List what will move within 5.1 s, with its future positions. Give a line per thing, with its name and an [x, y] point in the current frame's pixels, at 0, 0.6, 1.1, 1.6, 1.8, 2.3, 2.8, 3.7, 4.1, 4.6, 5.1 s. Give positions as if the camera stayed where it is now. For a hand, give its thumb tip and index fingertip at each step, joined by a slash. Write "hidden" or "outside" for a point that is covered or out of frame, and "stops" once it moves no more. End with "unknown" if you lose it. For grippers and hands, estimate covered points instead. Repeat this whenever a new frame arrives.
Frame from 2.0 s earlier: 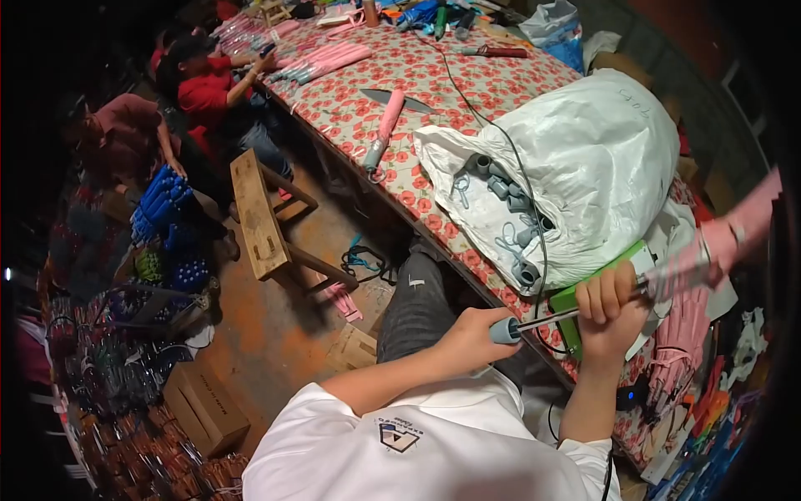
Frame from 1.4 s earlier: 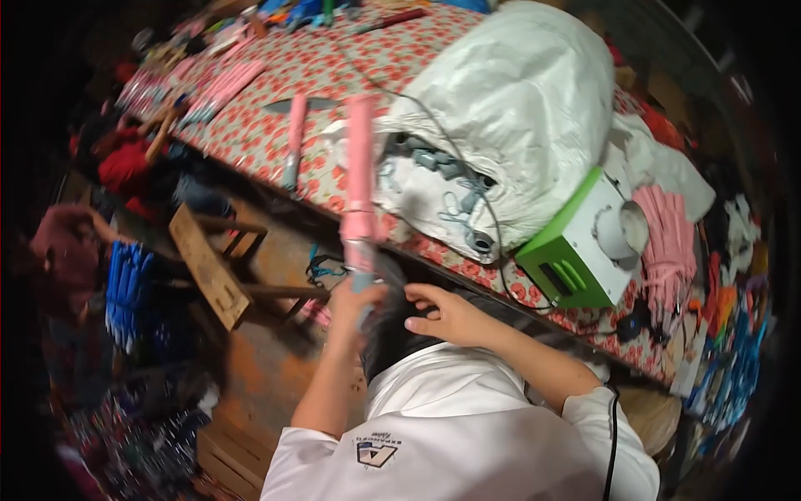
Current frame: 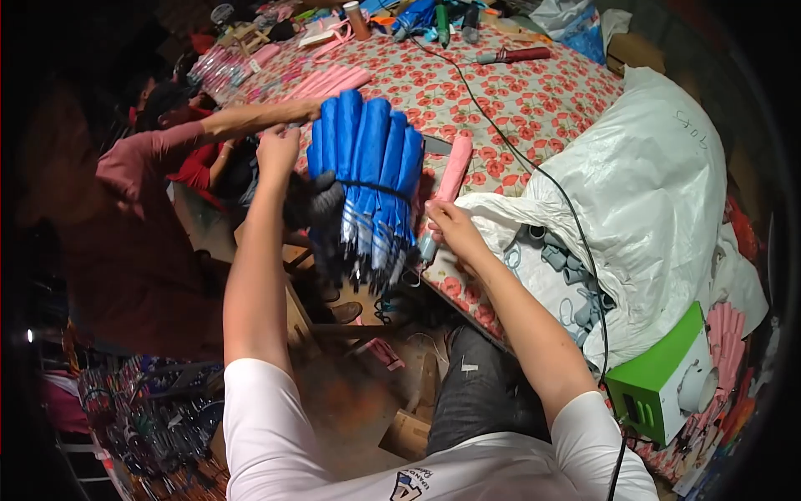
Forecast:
bundle of blue umbrellas: [363, 185] [368, 201] [352, 209] [364, 218] [496, 222] hidden [700, 406] [695, 387] [696, 376] [693, 365] [684, 353]
left hand: [295, 134]/[286, 132] [309, 175]/[329, 185] [310, 210]/[323, 205] [338, 224]/[347, 212] [425, 226]/[431, 199] unknown
right hand: [430, 205]/[428, 210] [398, 200]/[418, 208] [379, 214]/[410, 195] [435, 306]/[489, 232] [583, 418]/[636, 292] unknown

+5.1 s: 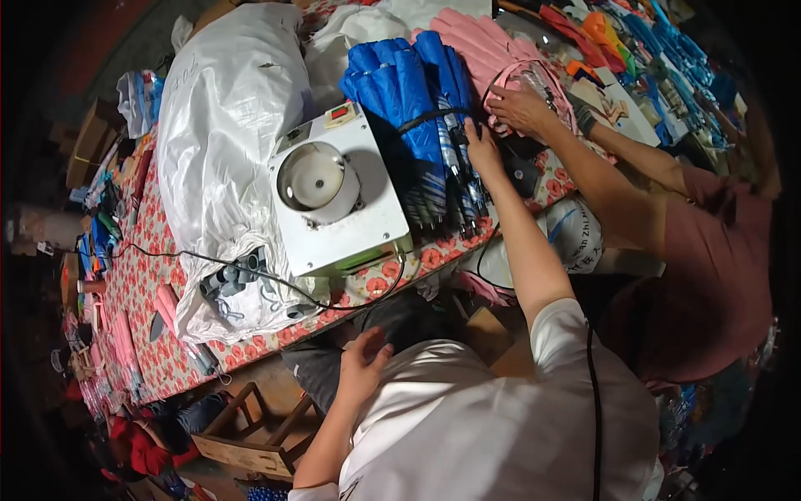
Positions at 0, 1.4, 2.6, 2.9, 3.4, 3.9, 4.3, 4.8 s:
small grey box with cable: hidden [509, 180] [506, 204] stops
left hand: [392, 351]/[383, 330] [370, 351]/[367, 339] stops
right hand: [468, 123]/[475, 128] [502, 152]/[510, 139] [498, 165]/[505, 159] stops

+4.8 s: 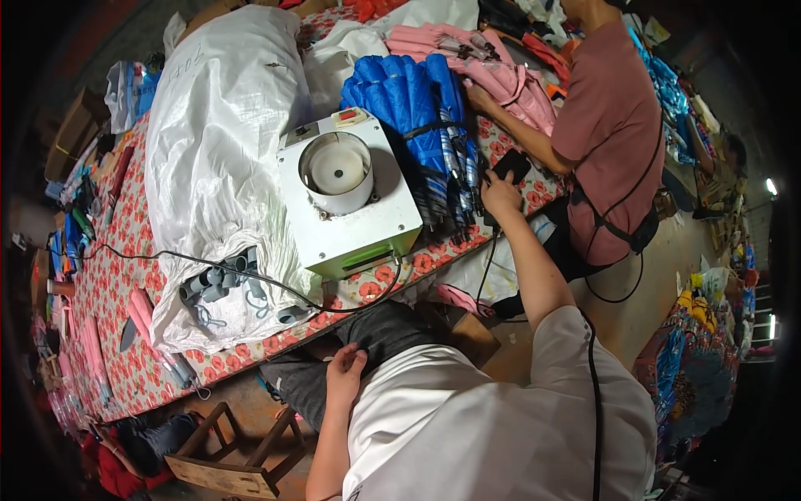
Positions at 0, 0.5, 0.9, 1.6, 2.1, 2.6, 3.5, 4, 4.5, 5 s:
small grey box with cable: [491, 215] [490, 215] [491, 212] [498, 198] [494, 184] [495, 205] stops
pink folding umbrella: hidden hidden hidden [492, 135] [492, 135] [492, 135] [495, 72] [473, 55] [473, 55] hidden
bunch of pink umbrellas: hidden hidden hidden hidden hidden hidden [417, 60] [417, 60] [410, 60] [513, 74]
right hand: [485, 183]/[489, 172] [485, 183]/[489, 171] [485, 181]/[494, 168] [491, 202]/[511, 185] [484, 188]/[504, 169] [488, 198]/[505, 180] [521, 111]/[528, 105] [449, 90]/[451, 78] [453, 86]/[457, 76] [539, 135]/[548, 114]

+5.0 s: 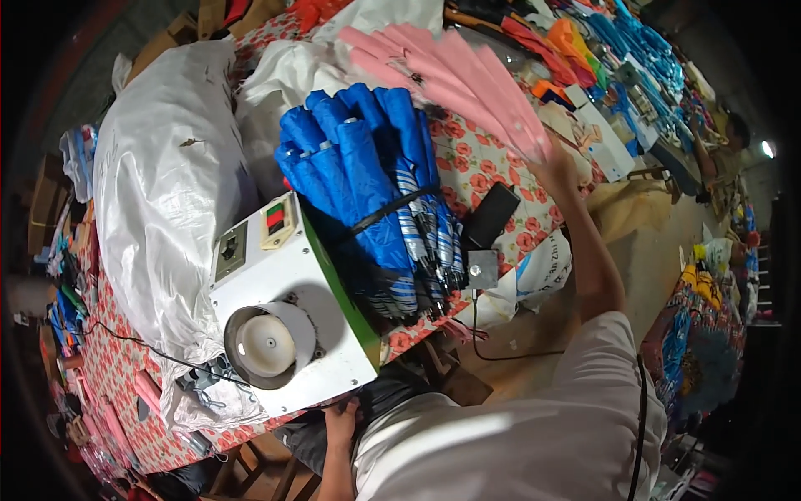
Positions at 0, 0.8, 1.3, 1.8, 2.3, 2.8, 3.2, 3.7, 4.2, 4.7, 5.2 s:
bunch of pink umbrellas: [494, 100] [505, 127] stops
bunch of pink umbrellas: hidden [427, 55] [422, 52] [422, 42] [526, 127] [525, 126] [525, 124] [525, 124] [525, 124] hidden hidden
bunch of pink umbrellas: hidden [378, 61] [378, 61] [400, 54] [435, 58] [435, 58] [426, 51] [422, 51] [455, 44] [487, 113] hidden
left hand: [350, 403]/[350, 402] [349, 401]/[347, 396] [352, 397]/[349, 393] [350, 396]/[345, 390] [352, 398]/[354, 399] [349, 393]/[348, 388] [350, 394]/[348, 390] [354, 398]/[350, 393] [349, 390]/[345, 385] [348, 387]/[344, 380] [356, 385]/[347, 375]
right hand: [531, 163]/[541, 133] [438, 100]/[462, 72] [428, 97]/[441, 79] [462, 81]/[480, 67] [551, 182]/[556, 152] [519, 179]/[523, 153] [458, 84]/[466, 57] [459, 90]/[465, 80] [507, 91]/[525, 87] [478, 119]/[484, 94] [352, 85]/[354, 83]

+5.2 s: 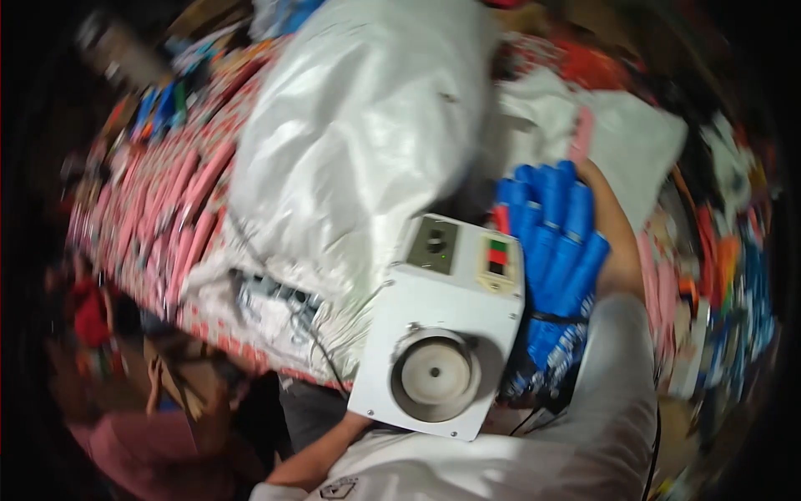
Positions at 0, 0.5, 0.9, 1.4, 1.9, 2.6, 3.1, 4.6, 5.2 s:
pink folding umbrella: [582, 138] [669, 154] [691, 450] [358, 437] outside outside [212, 412] outside outside
grey umbrella handle: hidden hidden hidden [287, 438] [279, 460] [292, 448] hidden [307, 453] [311, 450]
left hand: [386, 392]/[383, 377] [328, 388]/[326, 394] [277, 271]/[268, 273] [300, 441]/[289, 432] [301, 462]/[287, 460] [311, 447]/[296, 447] [301, 433]/[287, 434] [327, 457]/[314, 455] [328, 449]/[314, 447]
right hand: [574, 162]/[575, 160] [664, 176]/[661, 158] [617, 446]/[642, 399] [308, 443]/[302, 428] outside outside [296, 465]/[294, 452] outside outside

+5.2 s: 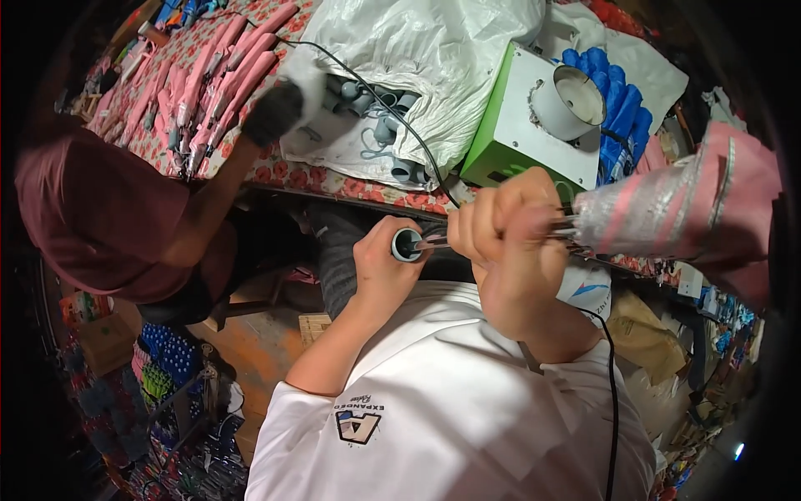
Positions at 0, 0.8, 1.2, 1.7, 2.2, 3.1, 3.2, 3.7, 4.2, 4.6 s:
pink folding umbrella: [663, 210] [677, 155] hidden hidden [680, 64] [610, 67] [609, 67] [316, 135] [255, 75] hidden
grey umbrella handle: [407, 245] [426, 229] [573, 170] [595, 92] [442, 250] [399, 236] [385, 243] [328, 239] hidden hidden
left hand: [428, 242]/[416, 235] [457, 228]/[440, 221] [535, 287]/[541, 223] [472, 267]/[472, 221] [466, 270]/[457, 233] [423, 260]/[412, 230] [416, 254]/[406, 225] [348, 249]/[345, 236] [272, 113]/[261, 107] [355, 109]/[347, 100]
right hand: [512, 189]/[481, 217] [626, 176]/[570, 157] unknown

